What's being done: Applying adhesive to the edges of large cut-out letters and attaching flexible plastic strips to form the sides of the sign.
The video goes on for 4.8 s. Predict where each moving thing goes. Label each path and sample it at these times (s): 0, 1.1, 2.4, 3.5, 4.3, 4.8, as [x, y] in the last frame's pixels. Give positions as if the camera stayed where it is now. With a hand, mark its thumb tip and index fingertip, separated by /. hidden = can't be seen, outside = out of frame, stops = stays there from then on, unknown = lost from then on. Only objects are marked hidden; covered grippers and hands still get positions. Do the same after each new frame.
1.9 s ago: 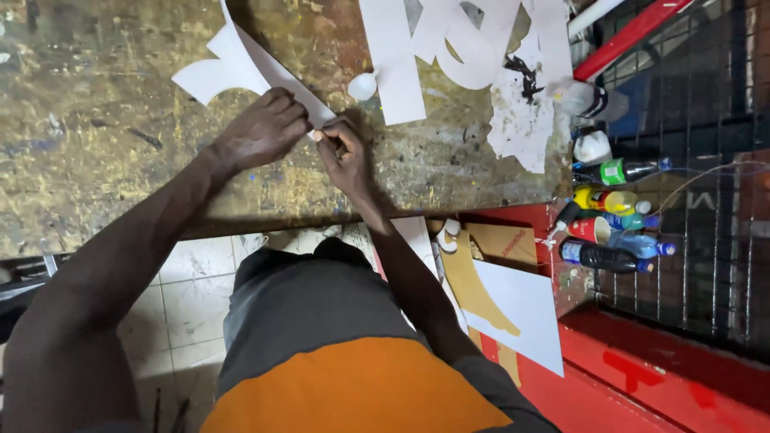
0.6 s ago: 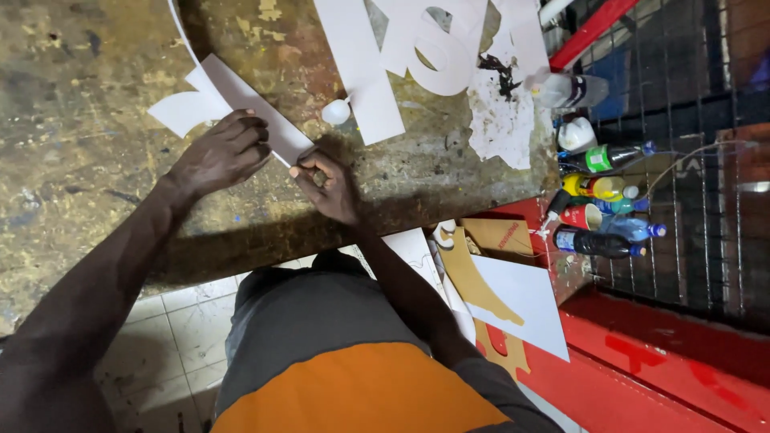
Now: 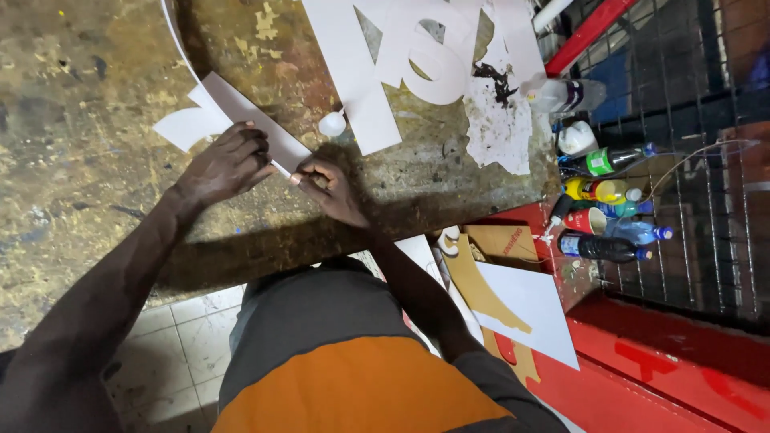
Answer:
long white flexible plastic strip: [192, 70] [200, 83] [189, 58] [168, 1] outside outside
right hand: [294, 179]/[298, 179] [304, 172]/[297, 169] [299, 175]/[298, 176] [294, 177]/[307, 185] [295, 178]/[305, 190] [293, 174]/[317, 192]

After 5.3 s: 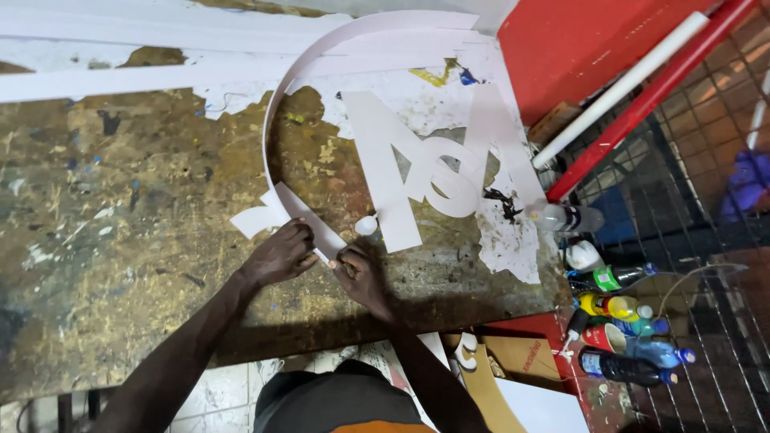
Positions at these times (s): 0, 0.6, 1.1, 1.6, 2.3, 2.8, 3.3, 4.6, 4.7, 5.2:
long white flexible plastic strip: [266, 135] [265, 144] [266, 152] [267, 166] [271, 177] [271, 180] [267, 185] [268, 189] stops
left hand: [319, 255]/[313, 246] [319, 254]/[317, 244] [319, 254]/[316, 244] [321, 253]/[316, 242] [317, 254]/[317, 243] [308, 255]/[312, 246] [302, 260]/[308, 252] [303, 261]/[306, 256] [302, 261]/[306, 255] [299, 266]/[308, 256]
right hand: [330, 257]/[343, 273] [331, 258]/[335, 265] [329, 260]/[329, 246] [331, 259]/[332, 244] [371, 244]/[383, 239] [359, 232]/[363, 217] [363, 230]/[365, 218] [350, 232]/[350, 224] stops

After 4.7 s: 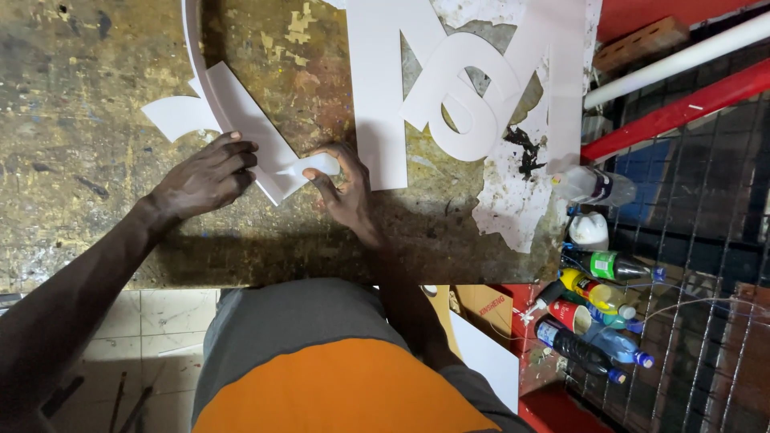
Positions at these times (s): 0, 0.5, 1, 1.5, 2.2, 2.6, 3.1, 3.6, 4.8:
small white glue bottle: [315, 167] [318, 166] [317, 165] [314, 168] [323, 176] [339, 165] [341, 125] stops
right hand: [309, 171]/[313, 157] [311, 168]/[317, 153] [311, 169]/[317, 154] [306, 169]/[313, 154] [317, 180]/[322, 163] [340, 166]/[347, 152] [324, 133]/[344, 109] [350, 144]/[372, 139] [271, 181]/[265, 176]

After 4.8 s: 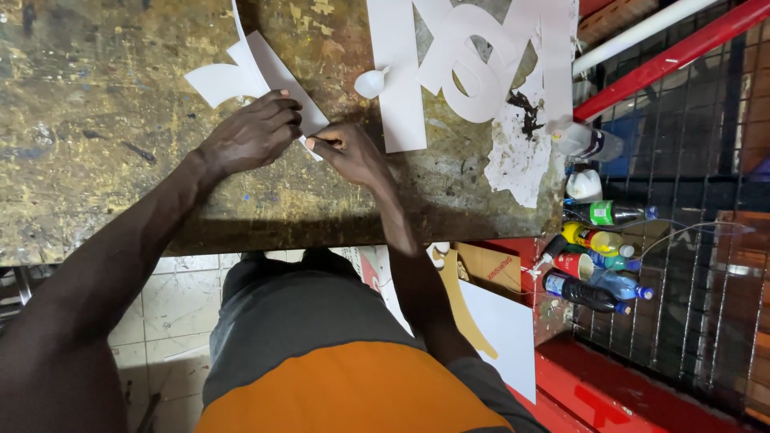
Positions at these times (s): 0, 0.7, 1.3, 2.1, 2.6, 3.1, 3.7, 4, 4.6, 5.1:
small white glue bottle: [369, 84] [369, 84] [369, 84] [369, 84] [369, 84] [369, 84] [369, 84] [369, 84] [370, 87] [354, 138]
white cut-out letter r: [269, 81] [269, 81] [275, 82] [286, 95] [283, 102] [289, 108] stops
long white flexible plastic strip: [247, 46] [248, 45] [245, 40] [262, 46] [265, 64] [271, 75] stops
left hand: [294, 139]/[296, 133] [301, 143]/[296, 134] [272, 121]/[286, 101] [279, 121]/[300, 116] [275, 143]/[255, 123] [287, 142]/[256, 116] [287, 142]/[262, 128] [287, 142]/[262, 130] [282, 143]/[260, 130] [284, 139]/[255, 130]
right hand: [315, 142]/[307, 140] [315, 142]/[306, 138] [308, 144]/[306, 138] [303, 151]/[304, 138] [291, 161]/[298, 139] [288, 166]/[294, 149] [289, 169]/[294, 151] [287, 171]/[292, 152] [356, 106]/[396, 73] [345, 147]/[357, 127]

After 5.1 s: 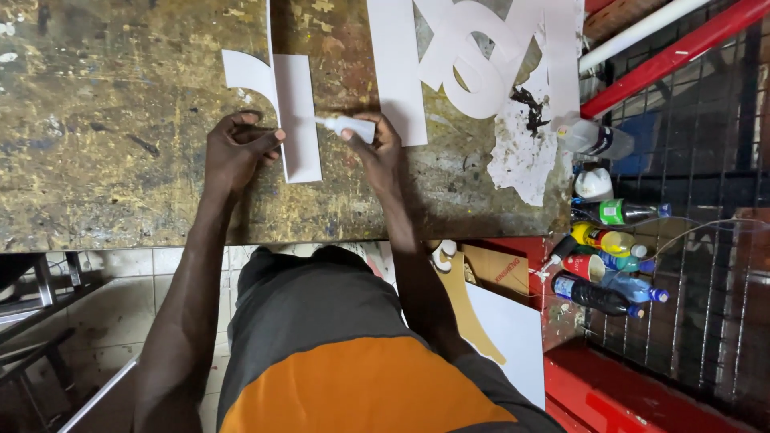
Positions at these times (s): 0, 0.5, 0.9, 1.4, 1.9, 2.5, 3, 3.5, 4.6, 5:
small white glue bottle: [353, 129] [334, 148] [333, 147] [333, 151] [333, 158] [333, 142] [332, 135] [358, 114] [373, 93] [373, 93]
right hand: [344, 137]/[356, 118] [316, 152]/[329, 136] [318, 148]/[327, 135] [320, 153]/[327, 140] [321, 160]/[328, 149] [320, 144]/[328, 134] [318, 135]/[330, 121] [343, 127]/[357, 109] [307, 162]/[296, 135] [296, 184]/[292, 143]

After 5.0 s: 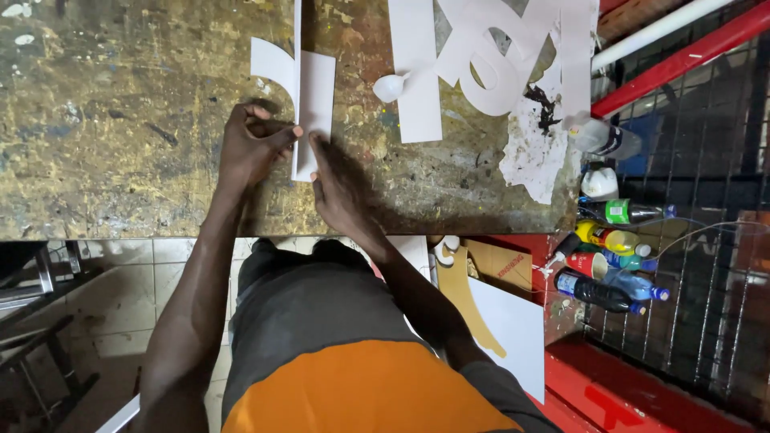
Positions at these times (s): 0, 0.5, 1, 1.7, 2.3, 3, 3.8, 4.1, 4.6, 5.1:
small white glue bottle: [389, 88] [389, 88] [389, 88] [389, 88] [389, 88] [389, 88] [366, 118] [352, 158] [342, 179] [338, 178]
white cut-out letter r: [309, 99] [307, 107] [301, 108] [301, 123] [302, 131] stops
long white flexible plastic strip: [297, 67] [299, 75] [291, 78] [294, 86] [295, 86] [290, 86] [294, 89] stops
left hand: [298, 127]/[265, 116] [293, 135]/[261, 118] [291, 139]/[260, 124] [295, 152]/[260, 121] [289, 146]/[258, 114] [283, 145]/[252, 128] [284, 144]/[249, 131] [287, 145]/[250, 128] stops
right hand: [312, 178]/[310, 137] [304, 181]/[299, 152] [310, 150]/[307, 131] [298, 151]/[293, 143] [292, 164]/[287, 152] [349, 136]/[374, 114] [363, 129]/[371, 108] [355, 168]/[361, 150] [335, 182]/[341, 169] [332, 182]/[337, 172]

